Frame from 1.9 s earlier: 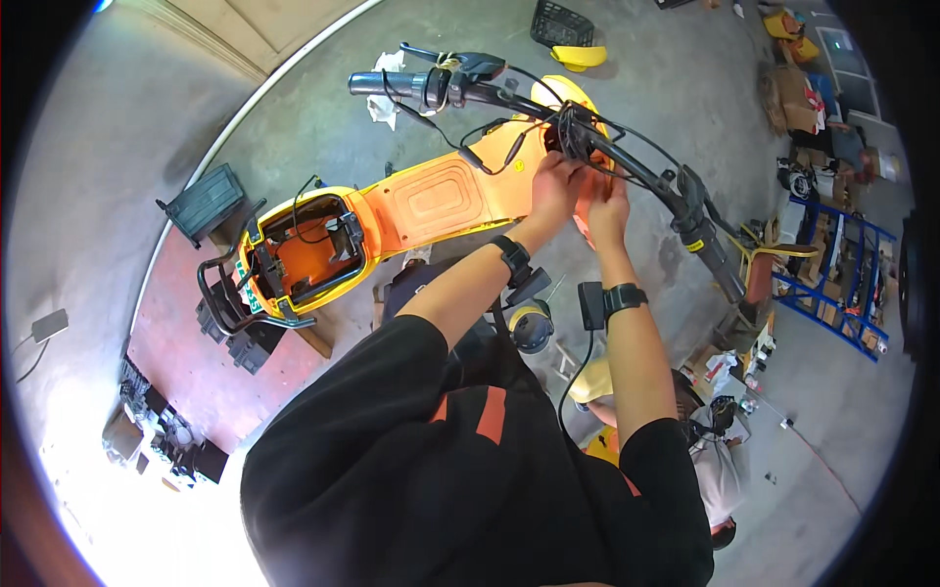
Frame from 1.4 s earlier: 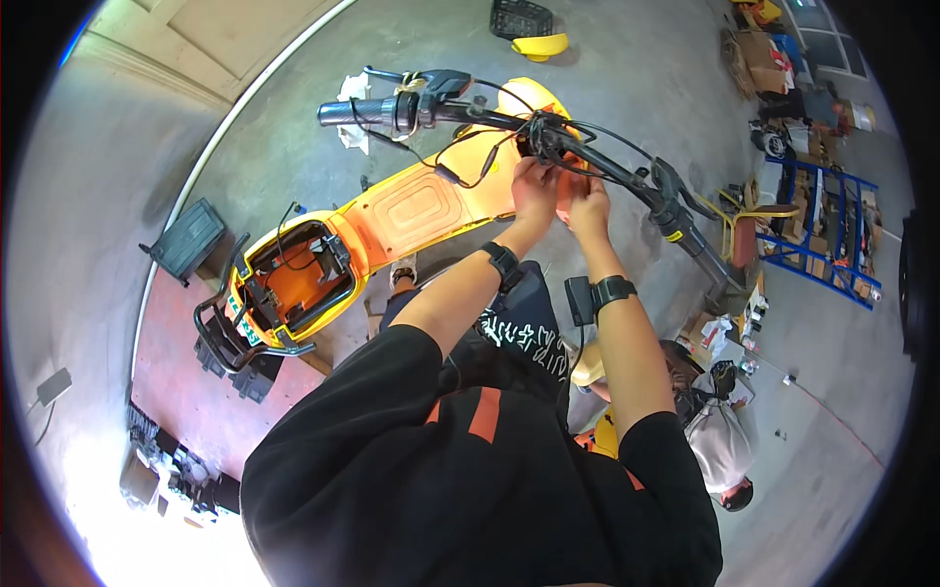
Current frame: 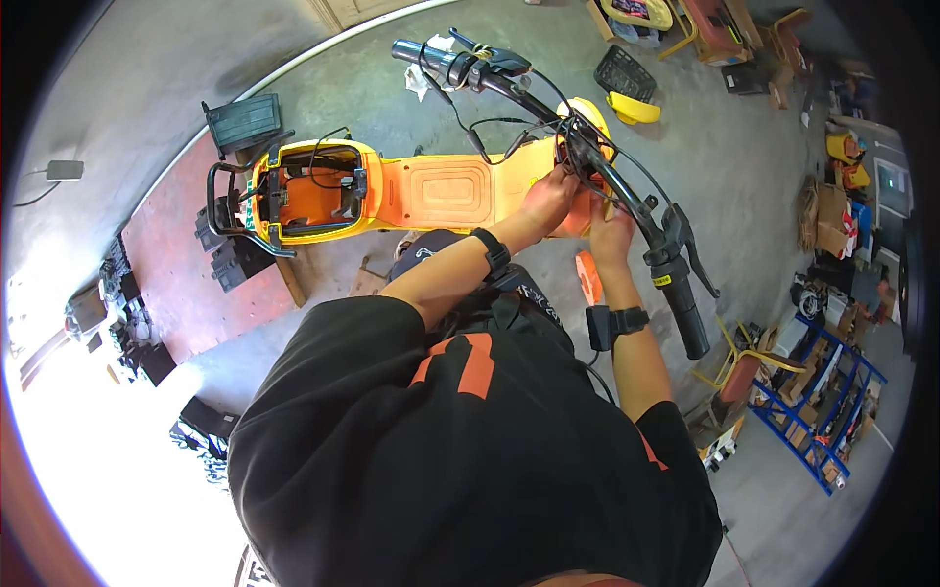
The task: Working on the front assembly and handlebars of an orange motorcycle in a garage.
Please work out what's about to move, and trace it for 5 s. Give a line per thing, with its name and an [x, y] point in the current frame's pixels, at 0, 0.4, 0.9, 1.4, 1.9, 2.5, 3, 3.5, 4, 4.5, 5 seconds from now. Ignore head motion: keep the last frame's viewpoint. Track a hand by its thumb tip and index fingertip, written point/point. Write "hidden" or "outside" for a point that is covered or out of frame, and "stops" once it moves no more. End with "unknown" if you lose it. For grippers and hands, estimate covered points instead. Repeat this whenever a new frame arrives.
left hand: [574, 189]/[580, 176] [580, 178]/[581, 169] [578, 180]/[574, 176] [583, 185]/[573, 175] [583, 190]/[573, 175] [580, 183]/[577, 178] [581, 184]/[578, 178] [578, 184]/[579, 173] [577, 184]/[580, 168] [577, 179]/[581, 170] [583, 171]/[583, 168]
right hand: [596, 195]/[609, 181] [593, 191]/[597, 178] [587, 182]/[588, 169] [585, 179]/[592, 173] [587, 183]/[591, 168] [602, 198]/[611, 190] [604, 197]/[609, 196] [602, 200]/[608, 194] [600, 200]/[607, 197] [600, 200]/[606, 199] [591, 193]/[598, 175]

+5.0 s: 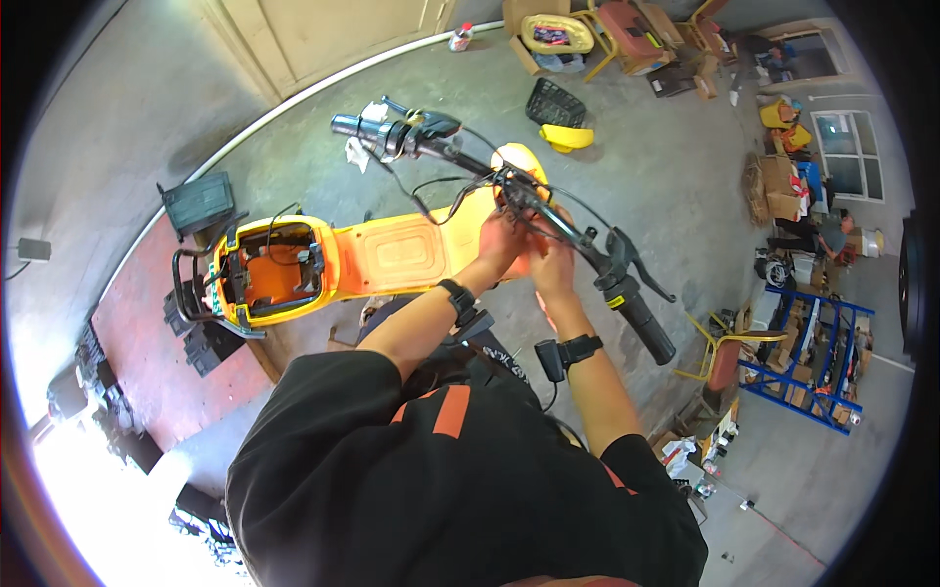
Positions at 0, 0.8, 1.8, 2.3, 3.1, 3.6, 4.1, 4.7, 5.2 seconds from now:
left hand: [525, 215]/[525, 212] [524, 216]/[525, 209] [514, 227]/[518, 216] [521, 220]/[519, 203] [530, 221]/[524, 206] [530, 215]/[530, 214] [522, 213]/[524, 210] [530, 221]/[531, 221] [500, 240]/[497, 239]
right hand: [536, 235]/[540, 217] [528, 228]/[533, 206] [539, 240]/[542, 227] [544, 261]/[539, 254] [551, 353]/[549, 349] [549, 361]/[545, 359] [554, 341]/[551, 340] [544, 317]/[545, 318] [507, 271]/[511, 258]

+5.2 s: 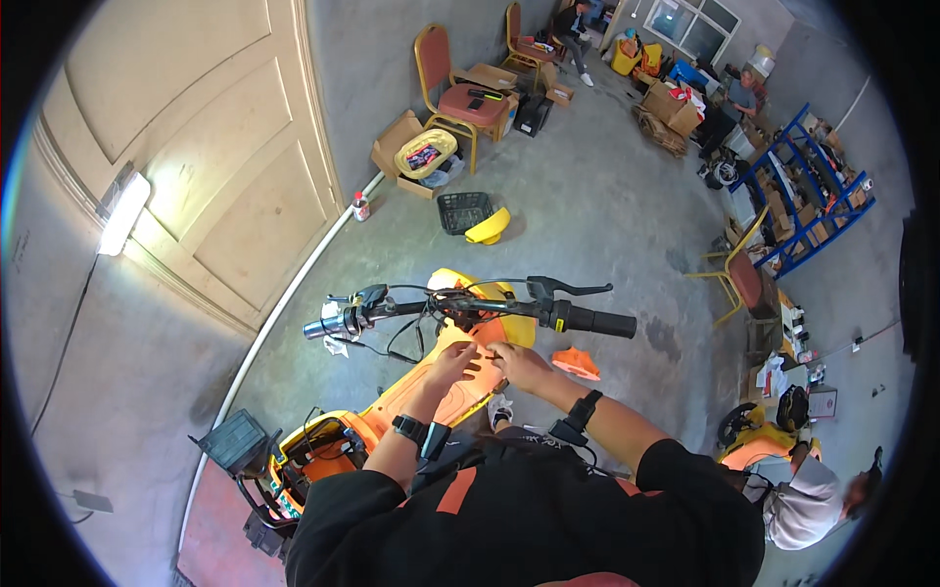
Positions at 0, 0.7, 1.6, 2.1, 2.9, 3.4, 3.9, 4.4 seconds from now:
left hand: [473, 343]/[473, 344] [474, 337]/[479, 343] [482, 326]/[478, 319] [481, 330]/[478, 323] [482, 329]/[479, 322] [483, 325]/[480, 321] [480, 328]/[480, 321] [473, 321]/[472, 315]
right hand: [492, 361]/[490, 350] [499, 336]/[505, 312] [495, 334]/[504, 310] [493, 337]/[504, 315] [493, 335]/[505, 314] [494, 335]/[505, 313] [492, 339]/[504, 317] [487, 339]/[496, 311]

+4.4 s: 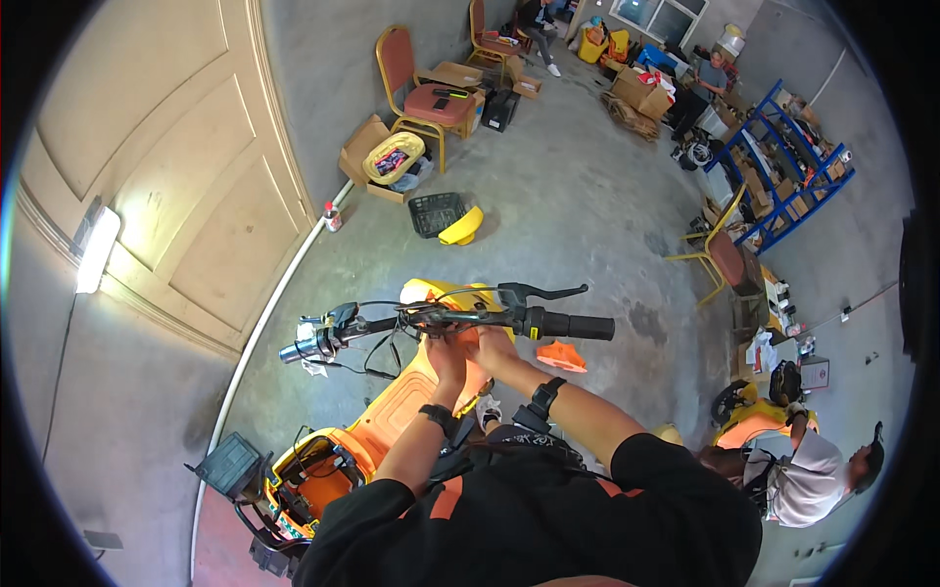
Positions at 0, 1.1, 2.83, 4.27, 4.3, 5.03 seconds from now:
right hand: [466, 346]/[474, 317] [467, 345]/[473, 320] [472, 336]/[466, 326] [456, 335]/[454, 320] stops

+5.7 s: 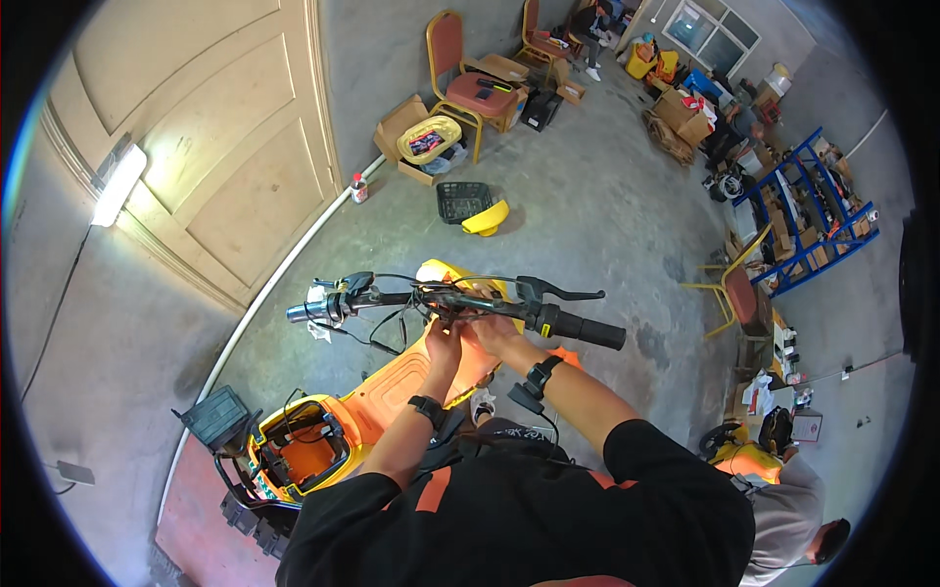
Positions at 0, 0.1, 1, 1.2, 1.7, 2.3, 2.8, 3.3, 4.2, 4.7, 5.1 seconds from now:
left hand: [456, 321]/[451, 325] [454, 320]/[450, 324] [455, 318]/[451, 322] [459, 320]/[456, 325] [458, 323]/[456, 323] [477, 318]/[477, 309] [473, 301]/[466, 300] [462, 305]/[460, 297] [446, 366]/[448, 373] [510, 385]/[511, 391] [519, 289]/[521, 276]
right hand: [460, 331]/[456, 316] [459, 330]/[456, 315] [460, 329]/[458, 311] [461, 329]/[459, 309] [461, 333]/[458, 316] [486, 333]/[481, 329] [527, 347]/[521, 342] [552, 368]/[555, 359] [532, 385]/[529, 381] [517, 394]/[517, 391] [553, 463]/[548, 474]

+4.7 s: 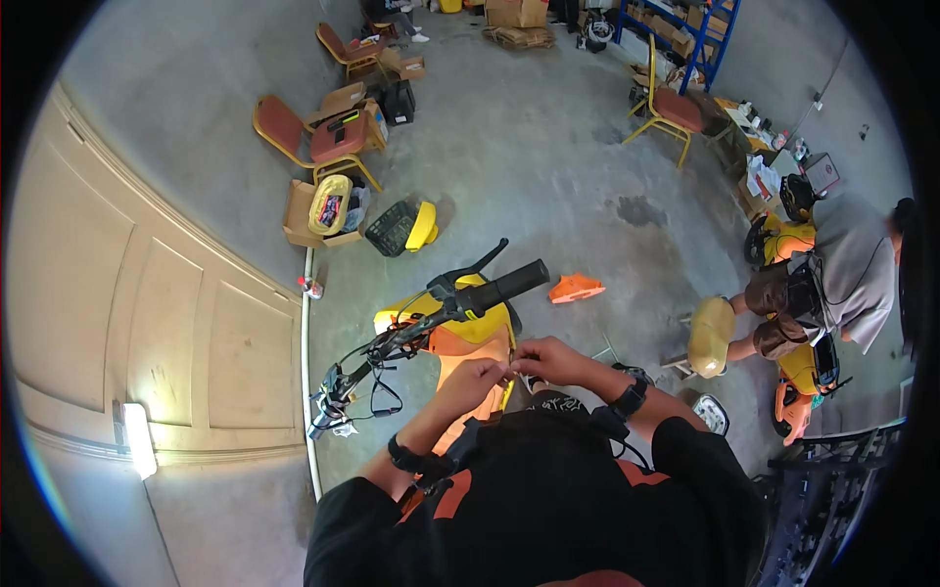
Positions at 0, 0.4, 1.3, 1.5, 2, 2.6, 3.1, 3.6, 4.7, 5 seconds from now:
black scooter handlebar: [407, 335] [390, 330] [363, 338] [388, 334] [388, 373] [402, 359] [418, 349] [404, 348] [404, 348] [442, 389]
left hand: [499, 366]/[507, 368] [438, 289]/[435, 275] [388, 300]/[387, 280] [409, 297]/[410, 280] [426, 304]/[427, 300] [457, 297]/[444, 285] [456, 304]/[442, 293] [553, 326]/[553, 355] [331, 313]/[328, 339] [309, 431]/[320, 450]
right hand: [516, 366]/[517, 361] [620, 383]/[622, 395] [643, 417]/[643, 423] [620, 441]/[622, 443] [648, 389]/[646, 386] [581, 213]/[586, 218] [511, 181]/[517, 181] [434, 160]/[440, 161] [350, 185]/[356, 185] [308, 211]/[314, 209]

